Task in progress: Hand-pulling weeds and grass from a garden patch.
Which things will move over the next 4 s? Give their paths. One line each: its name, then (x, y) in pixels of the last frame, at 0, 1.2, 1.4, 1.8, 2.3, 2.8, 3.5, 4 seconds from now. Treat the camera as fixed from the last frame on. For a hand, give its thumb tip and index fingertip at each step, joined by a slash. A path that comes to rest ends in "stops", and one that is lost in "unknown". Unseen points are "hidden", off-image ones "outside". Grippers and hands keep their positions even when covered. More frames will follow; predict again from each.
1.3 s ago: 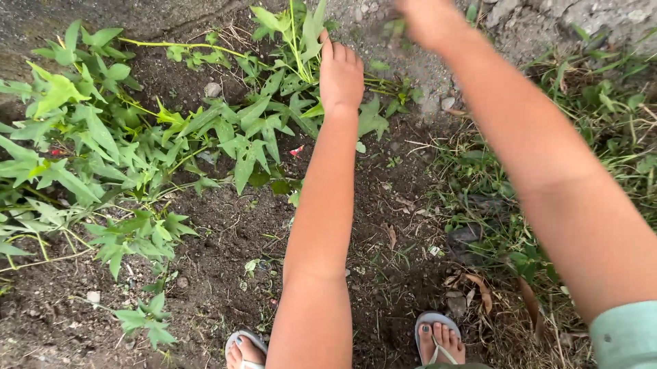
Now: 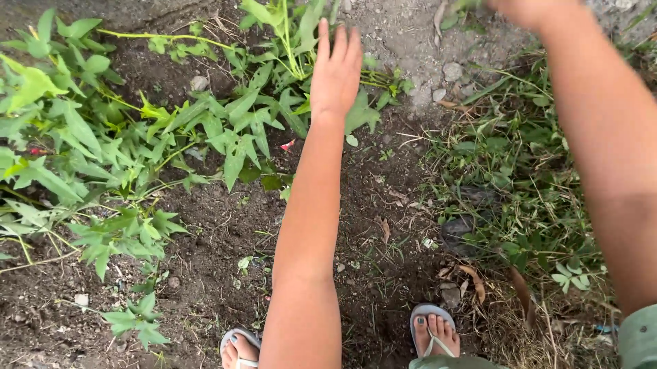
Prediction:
left hand: (352, 73)/(359, 45) (457, 20)/(462, 3) (445, 15)/(446, 24) (453, 65)/(458, 62) (401, 169)/(402, 163) (322, 179)/(313, 145) (338, 164)/(325, 129) (324, 182)/(318, 140)
right hand: (476, 23)/(466, 17) (617, 184)/outside (546, 131)/(581, 110) (495, 120)/(511, 107) (546, 141)/(552, 131) (422, 140)/(410, 146) (357, 120)/(355, 118) (352, 140)/(350, 137)

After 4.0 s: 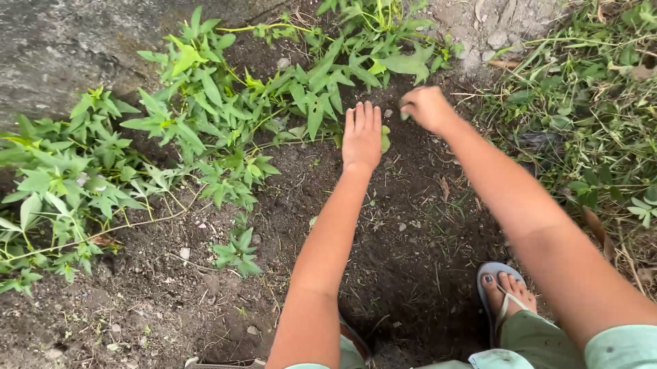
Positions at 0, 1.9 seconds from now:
left hand: (382, 148)/(376, 109) outside
right hand: (406, 109)/(404, 108) outside

